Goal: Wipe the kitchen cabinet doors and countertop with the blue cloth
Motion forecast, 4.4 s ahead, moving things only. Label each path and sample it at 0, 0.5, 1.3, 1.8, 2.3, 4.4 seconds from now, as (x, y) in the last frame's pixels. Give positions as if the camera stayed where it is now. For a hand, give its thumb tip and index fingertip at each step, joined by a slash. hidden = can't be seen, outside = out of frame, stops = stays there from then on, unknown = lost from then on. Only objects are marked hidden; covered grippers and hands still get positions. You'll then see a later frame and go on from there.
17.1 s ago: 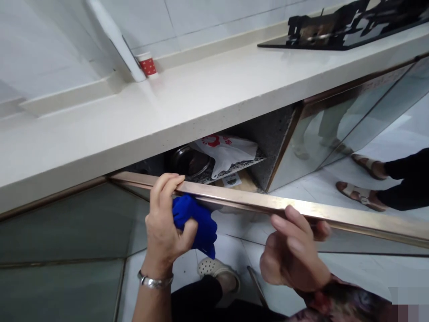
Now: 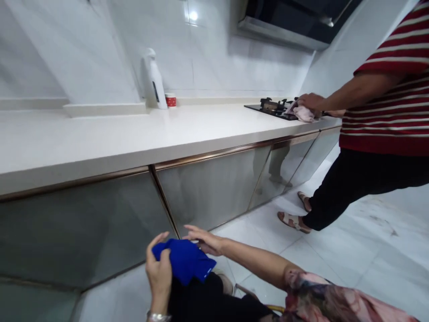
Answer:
blue cloth: (184, 259) (220, 208) (251, 155) (226, 169) (267, 159) (256, 161)
left hand: (166, 245)/(160, 235) (152, 267)/(158, 252) (161, 261)/(165, 256) (125, 286)/(121, 288) unknown
right hand: (189, 233)/(185, 227) (222, 188)/(221, 193) (250, 154)/(257, 145) (225, 167)/(221, 157) (266, 156)/(265, 145) (256, 151)/(258, 150)

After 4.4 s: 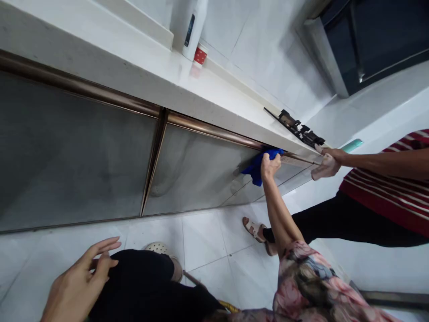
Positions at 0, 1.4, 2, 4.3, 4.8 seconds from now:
blue cloth: (261, 165) (252, 165) (58, 169) outside (12, 243)
left hand: (107, 251)/(115, 242) (128, 262)/(142, 251) (71, 241)/(91, 225) (68, 236)/(81, 221) (45, 257)/(65, 234)
right hand: (268, 154)/(269, 154) (248, 161)/(261, 149) (51, 177)/(29, 172) outside (15, 243)/(0, 247)

